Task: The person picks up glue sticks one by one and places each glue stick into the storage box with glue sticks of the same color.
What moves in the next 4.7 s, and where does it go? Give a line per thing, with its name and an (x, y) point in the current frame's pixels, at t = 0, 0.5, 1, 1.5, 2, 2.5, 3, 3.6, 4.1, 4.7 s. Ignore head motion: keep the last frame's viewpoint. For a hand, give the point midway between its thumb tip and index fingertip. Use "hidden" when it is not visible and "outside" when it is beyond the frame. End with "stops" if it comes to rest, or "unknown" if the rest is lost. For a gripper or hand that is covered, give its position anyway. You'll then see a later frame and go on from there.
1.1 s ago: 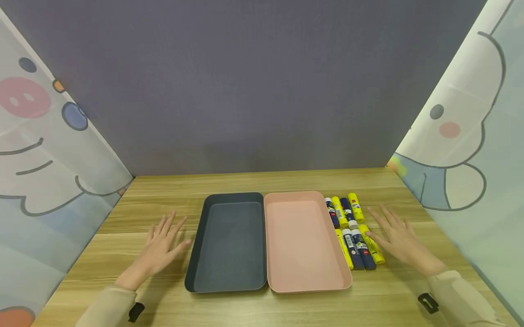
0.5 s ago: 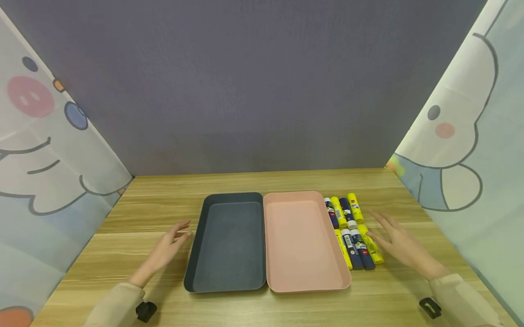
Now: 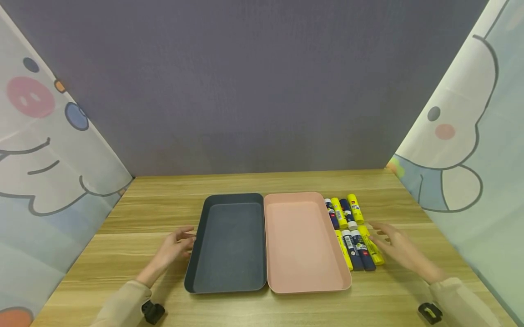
yellow glue stick: (372, 245) (372, 245) (372, 245) (371, 245) (371, 245) (370, 238) (355, 224) (327, 215) (309, 210) (293, 210)
right hand: (375, 232) (377, 238) (375, 242) (374, 245) (377, 245) (377, 238) (360, 223) (328, 212) (310, 208) (292, 210)

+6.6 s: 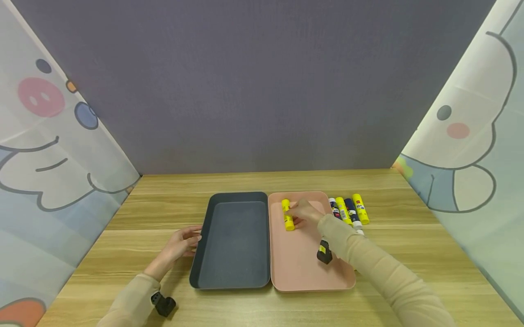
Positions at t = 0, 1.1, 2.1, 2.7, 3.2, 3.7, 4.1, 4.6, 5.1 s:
yellow glue stick: (288, 215) (275, 217) stops
right hand: (288, 218) (305, 207) (330, 200) (352, 201) (362, 204) (367, 207) (368, 209) stops

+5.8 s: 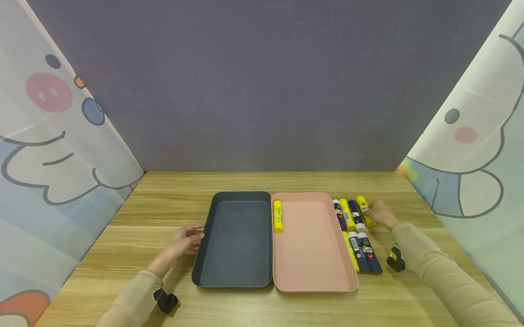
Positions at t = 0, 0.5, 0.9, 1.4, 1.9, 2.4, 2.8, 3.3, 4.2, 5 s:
yellow glue stick: (366, 211) (367, 210) (368, 209) (365, 206) (358, 200) (348, 199) (339, 200) (327, 203) (307, 207) (299, 213)
right hand: (372, 218) (372, 217) (374, 213) (371, 209) (364, 204) (354, 200) (343, 202) (330, 204) (310, 210) (302, 216)

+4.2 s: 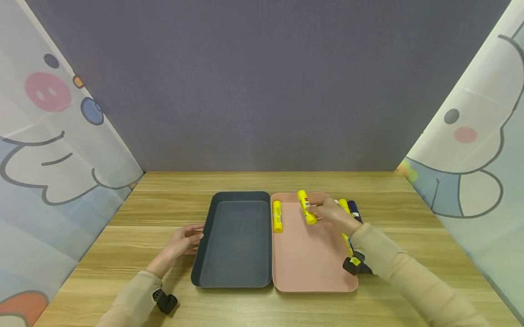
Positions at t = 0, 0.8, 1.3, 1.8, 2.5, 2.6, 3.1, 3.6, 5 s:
yellow glue stick: (307, 207) (299, 213) (298, 215) (297, 215) (286, 217) stops
right hand: (309, 210) (301, 216) (299, 220) (298, 218) (301, 218) (302, 217) (310, 212) (321, 208) (355, 207)

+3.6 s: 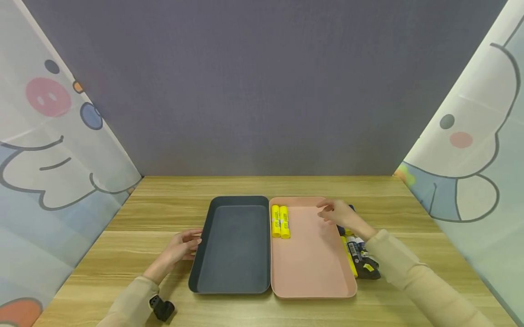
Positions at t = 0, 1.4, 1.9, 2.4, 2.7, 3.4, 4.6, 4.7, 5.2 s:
right hand: (320, 213) (354, 211) (359, 214) stops

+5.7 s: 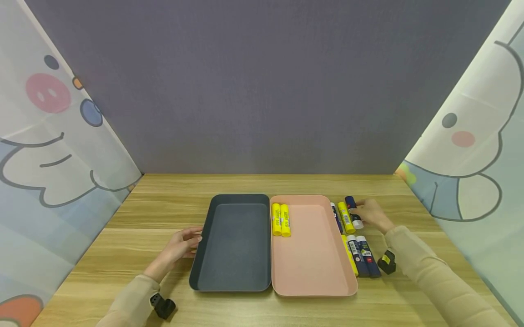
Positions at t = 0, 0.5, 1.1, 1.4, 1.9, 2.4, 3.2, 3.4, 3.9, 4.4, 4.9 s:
navy glue stick with white end: (354, 213) (347, 208) (335, 204) (327, 203) (312, 203) (299, 205) (280, 208) (275, 208) (263, 210) (257, 211) (254, 212)
right hand: (357, 212) (351, 206) (336, 202) (329, 201) (313, 201) (299, 203) (279, 206) (273, 206) (261, 208) (254, 210) (251, 213)

